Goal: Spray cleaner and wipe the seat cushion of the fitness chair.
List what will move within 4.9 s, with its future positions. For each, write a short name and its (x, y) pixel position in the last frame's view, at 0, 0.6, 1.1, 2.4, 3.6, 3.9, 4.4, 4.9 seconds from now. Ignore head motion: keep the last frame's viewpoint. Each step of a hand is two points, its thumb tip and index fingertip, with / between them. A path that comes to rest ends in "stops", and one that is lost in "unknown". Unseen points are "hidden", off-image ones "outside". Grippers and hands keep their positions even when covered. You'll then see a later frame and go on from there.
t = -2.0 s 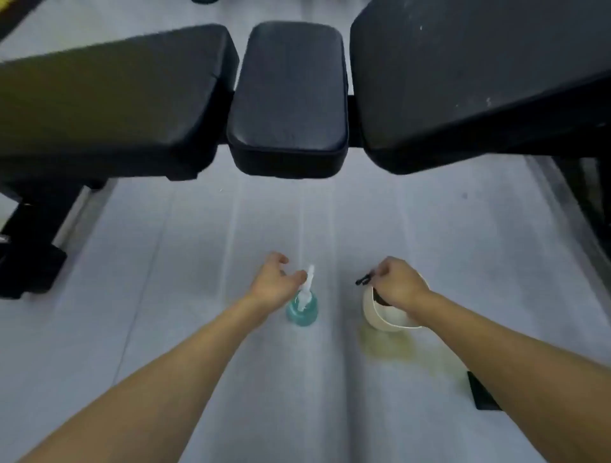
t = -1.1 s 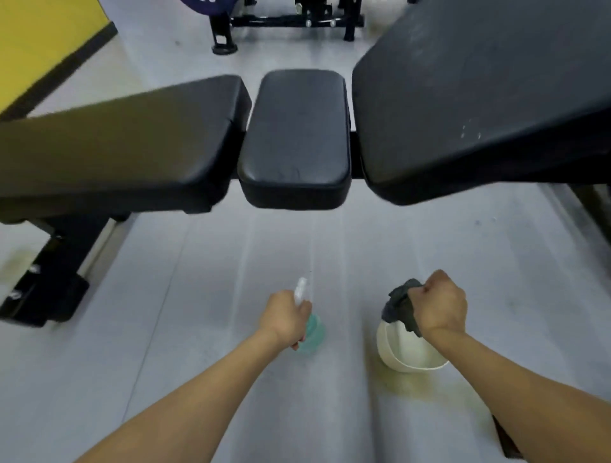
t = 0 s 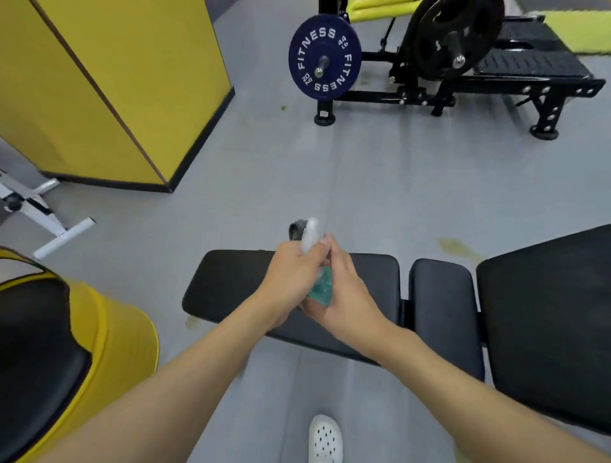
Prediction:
teal spray bottle with white nozzle: (320, 277) (260, 302) (212, 354) (376, 451) (376, 418) (373, 406) stops
dark grey cloth: (298, 231) (202, 282) (142, 310) (318, 371) (384, 401) (413, 384) (379, 271) (383, 254)
left hand: (325, 241)/(329, 267) (198, 253)/(210, 258) (148, 291)/(157, 297) (332, 348)/(340, 358) (391, 400)/(399, 413) (388, 386)/(419, 382) (354, 301)/(358, 274) (358, 293)/(358, 270)
right hand: (298, 298)/(318, 234) (252, 283)/(249, 271) (203, 321)/(206, 320) (372, 409)/(378, 411) (408, 408)/(406, 407) (404, 369)/(402, 361) (383, 279)/(384, 269) (386, 258)/(389, 251)

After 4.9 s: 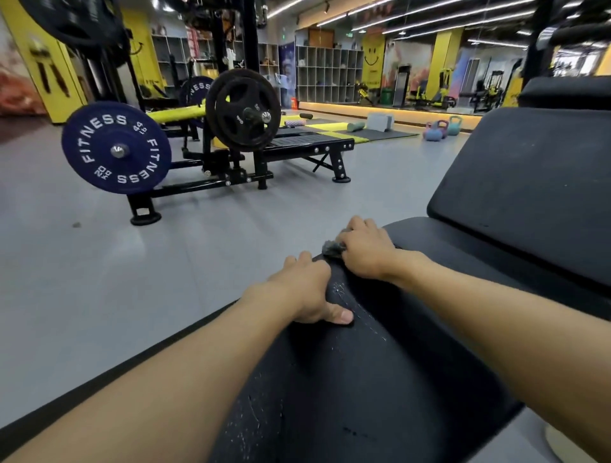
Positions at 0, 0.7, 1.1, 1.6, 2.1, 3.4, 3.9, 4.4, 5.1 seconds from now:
dark grey cloth: (333, 249) (333, 253) (330, 273) (360, 260) (344, 290) (396, 303) (413, 337) (439, 333) (459, 348)
left hand: (351, 319)/(320, 285) (369, 348)/(322, 314) (365, 345)/(321, 302) (366, 337)/(324, 292) (385, 369)/(330, 309) (381, 355)/(337, 317) (380, 355)/(340, 307) (376, 353)/(340, 311) (375, 351)/(342, 312)
right hand: (344, 247)/(338, 242) (349, 252)/(337, 254) (346, 274)/(329, 275) (385, 263)/(361, 263) (362, 300)/(350, 298) (420, 308)/(400, 302) (438, 333)/(410, 319) (464, 343)/(440, 330) (489, 363)/(460, 342)

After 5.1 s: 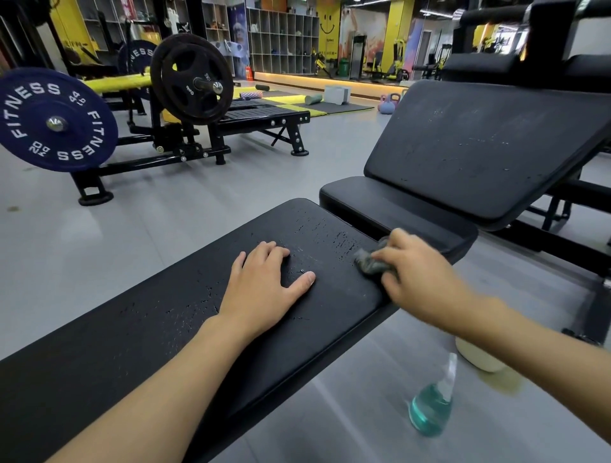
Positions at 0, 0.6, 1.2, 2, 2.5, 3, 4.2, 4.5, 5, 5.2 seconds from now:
dark grey cloth: (370, 262) (352, 263) (317, 288) (312, 271) (316, 236) (304, 238) (285, 232) (271, 240) (283, 207) (257, 233)
left hand: (311, 269)/(289, 248) (308, 269)/(289, 250) (289, 264)/(287, 249) (279, 267)/(274, 254) (277, 268)/(273, 253) (276, 269)/(272, 261) (257, 285)/(256, 236) (255, 287)/(243, 245) (256, 287)/(243, 248) (255, 286)/(243, 253)
right hand: (387, 267)/(372, 258) (369, 261)/(349, 251) (333, 288)/(313, 284) (327, 272)/(306, 269) (330, 236)/(315, 231) (308, 230)/(303, 226) (289, 229)/(285, 232) (275, 234)/(271, 239) (288, 205)/(282, 209) (263, 233)/(252, 238)

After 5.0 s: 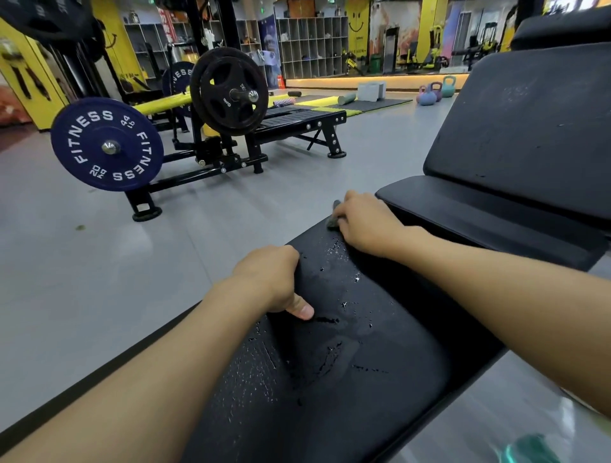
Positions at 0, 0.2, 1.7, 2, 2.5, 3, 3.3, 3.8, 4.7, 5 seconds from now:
dark grey cloth: (334, 219) (307, 251) (323, 249) (321, 267) (348, 255) (329, 312) (340, 325) (408, 292) (363, 388) (349, 377)
left hand: (309, 317)/(292, 269) (309, 316)/(292, 275) (310, 311)/(284, 275) (311, 309)/(285, 274) (337, 348)/(299, 306) (334, 344)/(302, 305) (366, 403)/(312, 346) (360, 390)/(313, 334) (315, 381)/(293, 328) (313, 380)/(284, 331)
right hand: (341, 216)/(332, 220) (314, 251)/(301, 257) (328, 244)/(323, 249) (329, 264)/(316, 259) (355, 251)/(348, 251) (340, 313)/(328, 304) (349, 327)/(339, 316) (422, 292)/(406, 277) (386, 399)/(368, 382) (364, 387)/(350, 373)

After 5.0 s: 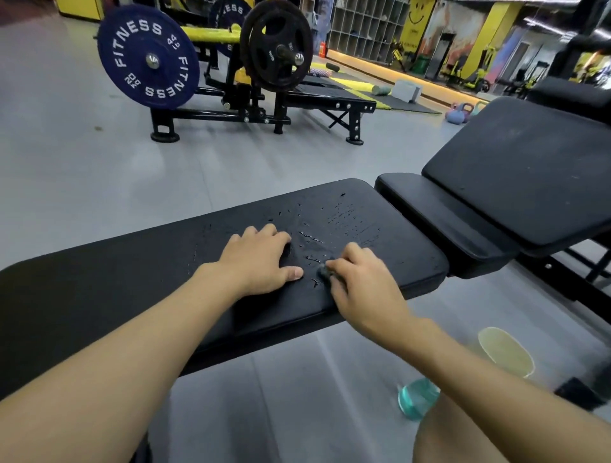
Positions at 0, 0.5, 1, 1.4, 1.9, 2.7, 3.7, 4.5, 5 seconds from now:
dark grey cloth: (327, 272) (349, 227) (308, 231) (293, 229) (323, 201) (277, 198) (265, 214) (306, 214) (274, 252)
left hand: (302, 269)/(289, 240) (303, 274)/(288, 239) (306, 249)/(281, 217) (273, 240)/(272, 218) (266, 252)/(260, 227) (267, 251)/(261, 227) (267, 250)/(250, 235) (267, 269)/(256, 241) (269, 269)/(259, 244)
right hand: (335, 278)/(327, 272) (356, 223)/(349, 219) (312, 230)/(304, 228) (296, 226)/(291, 226) (330, 200)/(331, 203) (282, 198)/(286, 205) (265, 214)/(261, 218) (310, 211)/(300, 210) (280, 248)/(268, 245)

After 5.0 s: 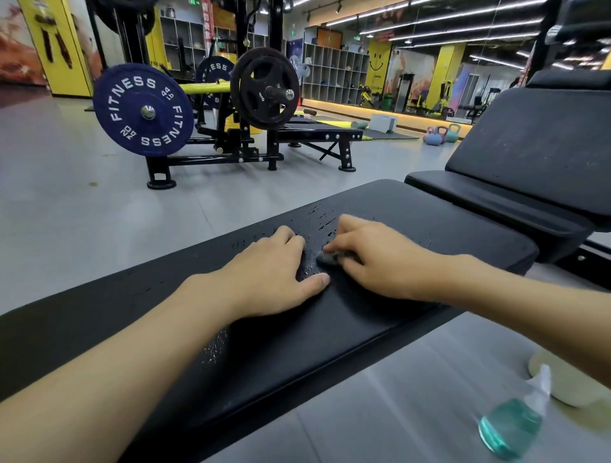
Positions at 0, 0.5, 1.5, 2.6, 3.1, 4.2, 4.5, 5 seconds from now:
dark grey cloth: (328, 258) (385, 232) (374, 281) (344, 232) (299, 255) (311, 207) (300, 208) (273, 226)
left hand: (330, 276)/(306, 252) (329, 277)/(315, 256) (329, 275)/(313, 257) (293, 271)/(286, 248) (295, 271)/(285, 252) (296, 272)/(289, 240) (295, 272)/(286, 237) (288, 274)/(257, 261)
right hand: (337, 250)/(318, 251) (393, 226)/(376, 223) (383, 275)/(361, 273) (344, 222)/(335, 224) (296, 247)/(288, 248) (319, 203)/(309, 210) (304, 205)/(297, 212) (282, 222)/(271, 229)

